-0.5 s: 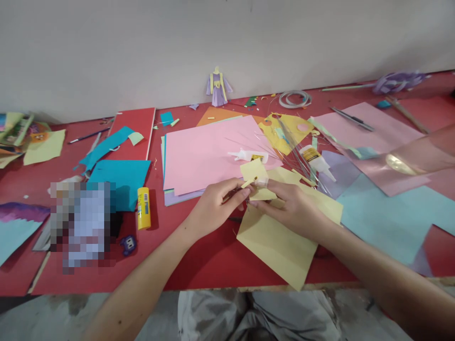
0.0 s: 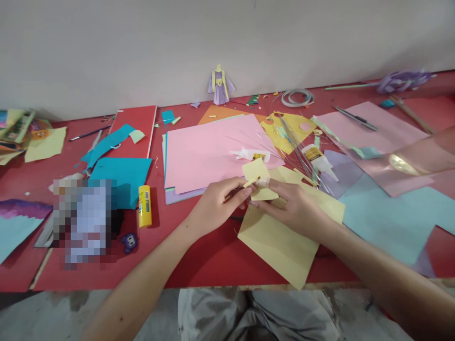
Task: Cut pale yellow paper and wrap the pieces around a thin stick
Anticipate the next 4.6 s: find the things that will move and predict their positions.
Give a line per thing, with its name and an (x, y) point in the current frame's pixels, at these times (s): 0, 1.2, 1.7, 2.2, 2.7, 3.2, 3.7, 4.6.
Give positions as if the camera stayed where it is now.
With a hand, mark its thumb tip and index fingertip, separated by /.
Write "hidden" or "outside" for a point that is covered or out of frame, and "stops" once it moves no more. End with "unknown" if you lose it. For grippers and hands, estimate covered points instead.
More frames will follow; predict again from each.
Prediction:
small pale yellow paper piece: (257, 176) (255, 177) (254, 177) (254, 175) (261, 171) (259, 170) (265, 168) (263, 169)
thin rolled pale yellow paper stick: hidden (254, 186) (259, 188) (262, 189) (257, 182) (250, 178) (240, 169) (238, 168)
left hand: (253, 189)/(252, 197) (255, 195)/(255, 199) (253, 200)/(256, 198) (255, 200)/(260, 194) (253, 193)/(255, 187) (250, 189)/(246, 188) (244, 182)/(243, 180) (243, 180)/(246, 177)
right hand: (253, 199)/(248, 190) (253, 203)/(250, 197) (255, 203)/(255, 203) (256, 203)/(254, 201) (259, 202)/(247, 187) (259, 197)/(252, 192) (269, 183)/(266, 187) (270, 183)/(273, 192)

